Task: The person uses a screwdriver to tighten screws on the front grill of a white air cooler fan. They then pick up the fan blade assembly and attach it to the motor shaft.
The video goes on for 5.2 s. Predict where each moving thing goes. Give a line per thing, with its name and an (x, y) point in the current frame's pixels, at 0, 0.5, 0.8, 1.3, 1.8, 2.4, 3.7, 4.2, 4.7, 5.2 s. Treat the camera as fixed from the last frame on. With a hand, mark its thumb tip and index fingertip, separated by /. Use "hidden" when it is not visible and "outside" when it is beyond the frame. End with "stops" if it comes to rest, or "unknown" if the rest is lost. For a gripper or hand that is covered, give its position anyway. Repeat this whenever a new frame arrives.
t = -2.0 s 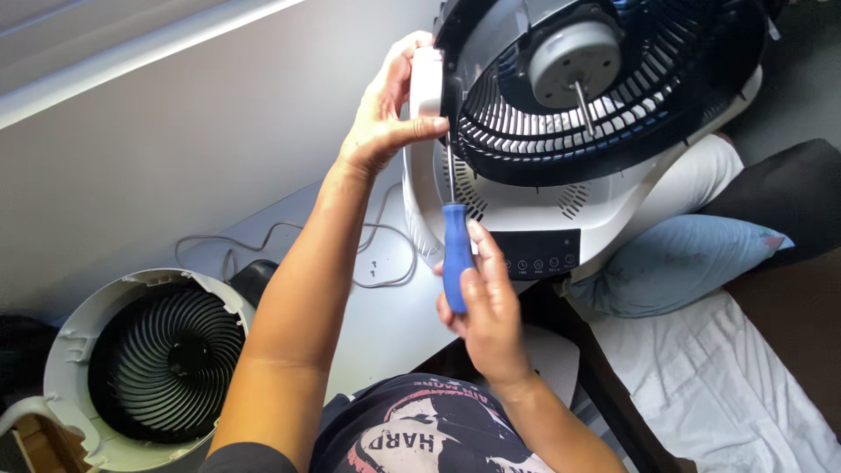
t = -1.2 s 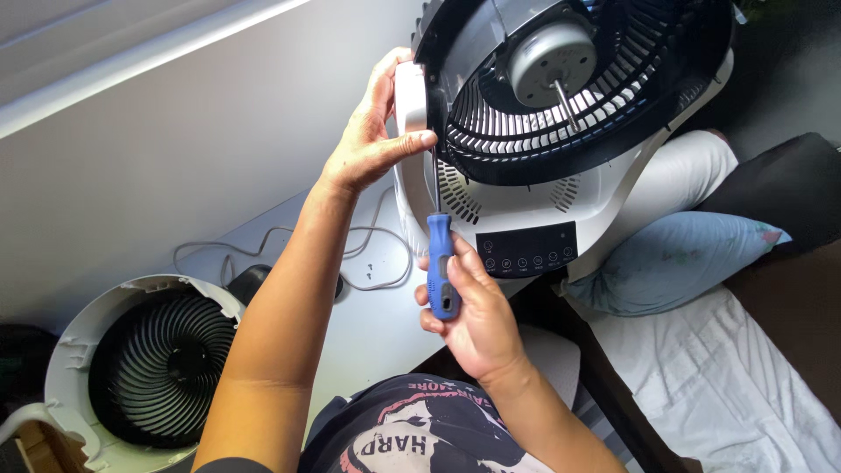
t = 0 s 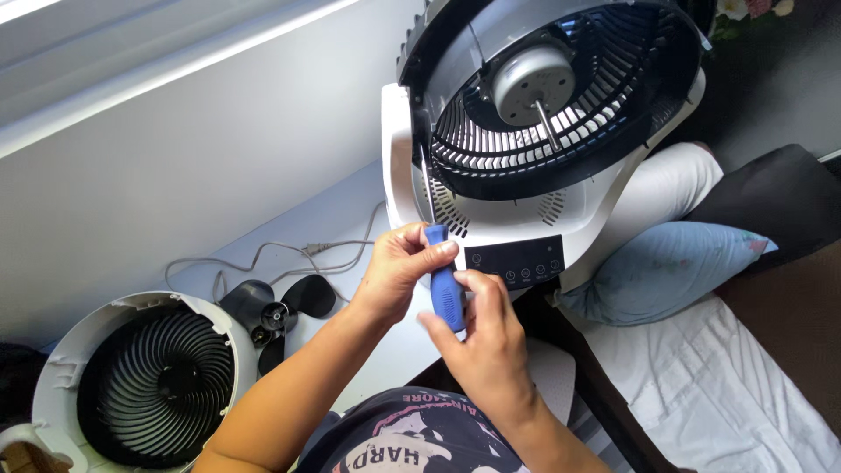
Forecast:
blue-handled screwdriver: (438, 240) (436, 239) (436, 240) (436, 237) (441, 236) (445, 231) (436, 221) (442, 226) stops
left hand: (451, 242)/(445, 248) (449, 244)/(449, 217) (424, 250)/(441, 215) (427, 252)/(442, 213) (435, 250)/(448, 209) (438, 233)/(448, 207) (395, 148)/(363, 91) (414, 162)/(402, 74) stops
right hand: (429, 313)/(460, 274) (429, 317)/(459, 281) (461, 294)/(445, 270) (466, 297)/(451, 280) (462, 293)/(449, 271) (431, 310)/(459, 256) (431, 270)/(455, 219) (437, 280)/(456, 232) (436, 290)/(462, 238) (437, 282)/(458, 228)

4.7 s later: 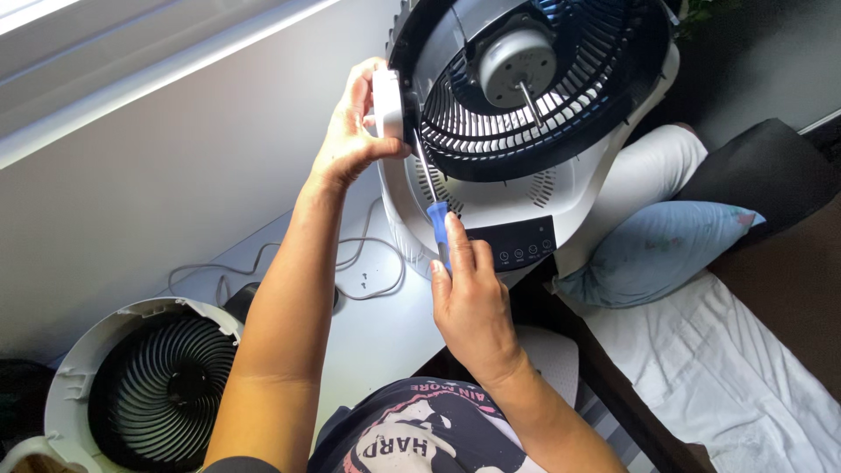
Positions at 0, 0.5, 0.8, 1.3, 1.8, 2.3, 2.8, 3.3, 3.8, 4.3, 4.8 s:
blue-handled screwdriver: (438, 212) (436, 207) (431, 204) (419, 212) (421, 212) (423, 254) (401, 290) (435, 292) (589, 223) (567, 183) (568, 221)
white and black fan body: (523, 126) (523, 126) (523, 126) (523, 126) (523, 126) (523, 126) (523, 126) (523, 126) (464, 135) (452, 135) (439, 136)
left hand: (406, 150)/(387, 64) (407, 153)/(389, 65) (409, 152)/(394, 66) (403, 150)/(388, 66) (396, 149)/(381, 65) (381, 156)/(332, 69) (363, 278)/(371, 274) (365, 273)/(368, 265) (312, 170)/(310, 167) (296, 142)/(296, 146) (294, 113)/(290, 114)
right hand: (434, 266)/(455, 214) (434, 259)/(451, 205) (424, 254)/(445, 203) (424, 237)/(421, 208) (446, 236)/(432, 206) (424, 308)/(436, 245) (414, 320)/(412, 288) (436, 331)/(444, 294) (555, 222)/(577, 211) (542, 204)/(557, 187) (526, 250)/(549, 238)

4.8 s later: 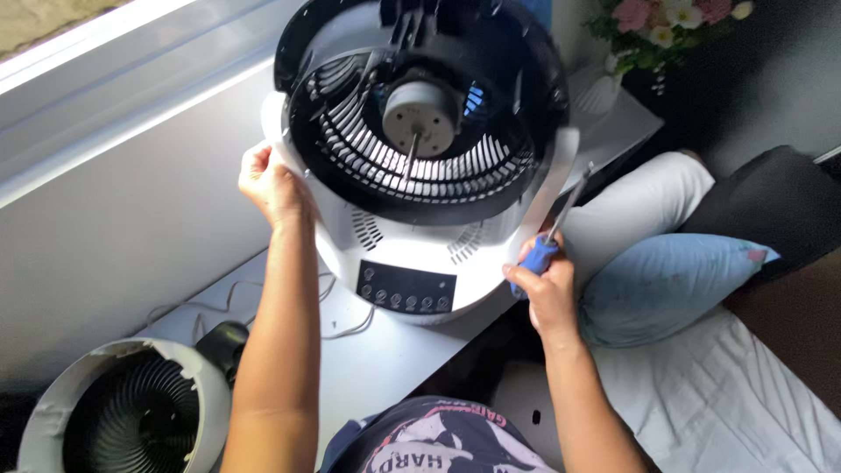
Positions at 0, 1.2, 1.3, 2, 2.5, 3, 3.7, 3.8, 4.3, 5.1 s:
blue-handled screwdriver: (547, 242) (544, 322) (544, 324) (548, 325) (545, 320) (547, 322) (553, 320) (553, 320) (551, 319) (545, 263)
small screw: hidden (525, 227) (525, 231) (540, 233) (543, 233) (523, 234) (533, 229) (535, 229) (543, 232) (560, 167)
left hand: (281, 141)/(278, 142) (494, 220)/(504, 215) (496, 220)/(507, 216) (502, 223)/(514, 217) (526, 243)/(533, 234) (490, 217)/(495, 213) (496, 223)/(505, 217) (498, 224)/(506, 217) (507, 223)/(514, 212) (520, 175)/(534, 171)
right hand: (507, 270)/(529, 259) (542, 357)/(557, 316) (543, 357)/(556, 316) (546, 357)/(561, 319) (536, 350)/(555, 317) (548, 356)/(572, 317) (549, 353)/(574, 316) (548, 353)/(573, 315) (546, 351)/(570, 315) (535, 302)/(554, 262)

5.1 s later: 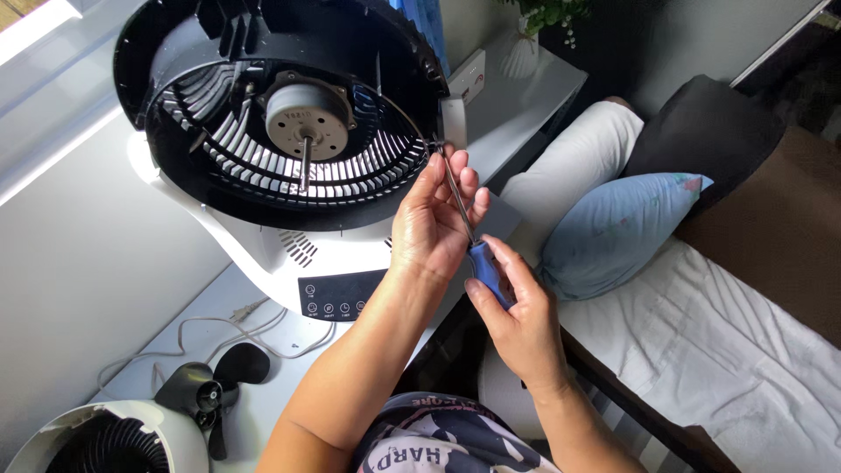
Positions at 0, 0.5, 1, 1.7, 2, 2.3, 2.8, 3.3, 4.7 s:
blue-handled screwdriver: (474, 243) (469, 233) (462, 237) (463, 235) (454, 235) (459, 234) (459, 212) (459, 208) (461, 198)
left hand: (434, 161)/(448, 155) (437, 172)/(455, 157) (438, 172)/(457, 165) (436, 162)/(452, 161) (431, 178)/(458, 178) (443, 211)/(451, 197) (438, 219)/(457, 194) (447, 223)/(460, 189) (449, 210)/(459, 182)
right hand: (471, 283)/(483, 240) (464, 272)/(473, 232) (459, 266)/(457, 229) (476, 254)/(447, 222) (462, 254)/(444, 210) (466, 252)/(462, 223) (474, 272)/(479, 233) (469, 267)/(495, 223) (466, 247)/(492, 203)

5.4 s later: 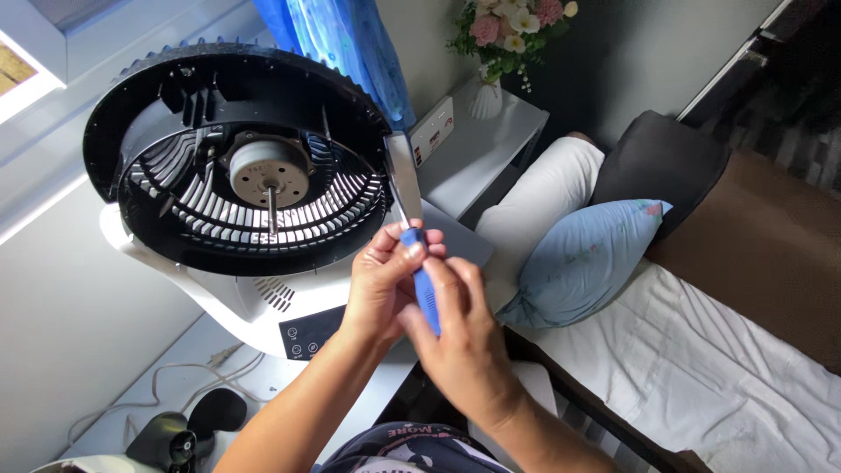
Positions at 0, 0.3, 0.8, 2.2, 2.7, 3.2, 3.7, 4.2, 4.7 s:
left hand: (417, 246)/(419, 222) (413, 250)/(420, 222) (413, 249)/(421, 214) (411, 255)/(418, 222) (405, 198)/(367, 158) (393, 193)/(375, 155) stops
right hand: (401, 311)/(431, 256) (431, 288)/(453, 245) (415, 301)/(447, 246) (425, 290)/(444, 246) (413, 298)/(420, 248) (408, 287)/(419, 246) (410, 299)/(419, 247) (424, 278)/(412, 251) (414, 304)/(407, 259)

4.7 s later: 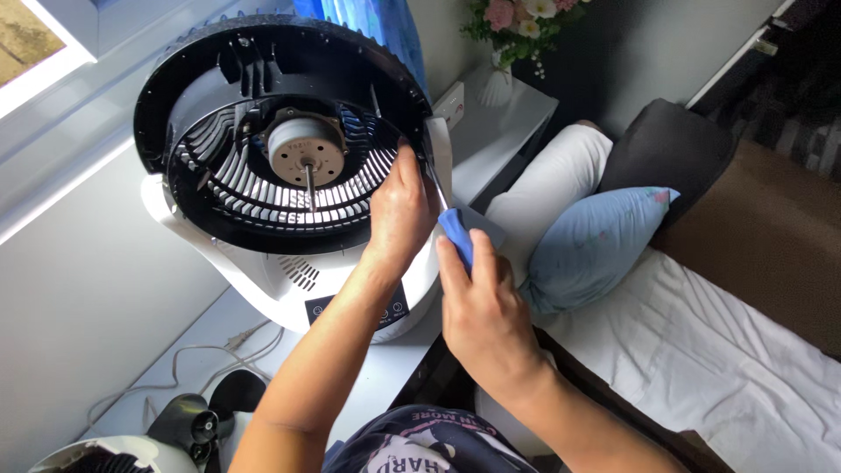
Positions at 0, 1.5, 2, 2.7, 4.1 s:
blue-handled screwdriver: (449, 221) (451, 223) (446, 216) (443, 227) (238, 322)
left hand: (424, 180)/(402, 139) (422, 184)/(401, 139) (420, 175)/(402, 137) (417, 196)/(399, 141) (242, 307)/(241, 309)
right hand: (450, 282)/(445, 237) (444, 260)/(458, 214) (445, 262)/(462, 209) (450, 244)/(433, 225) (260, 356)/(254, 327)

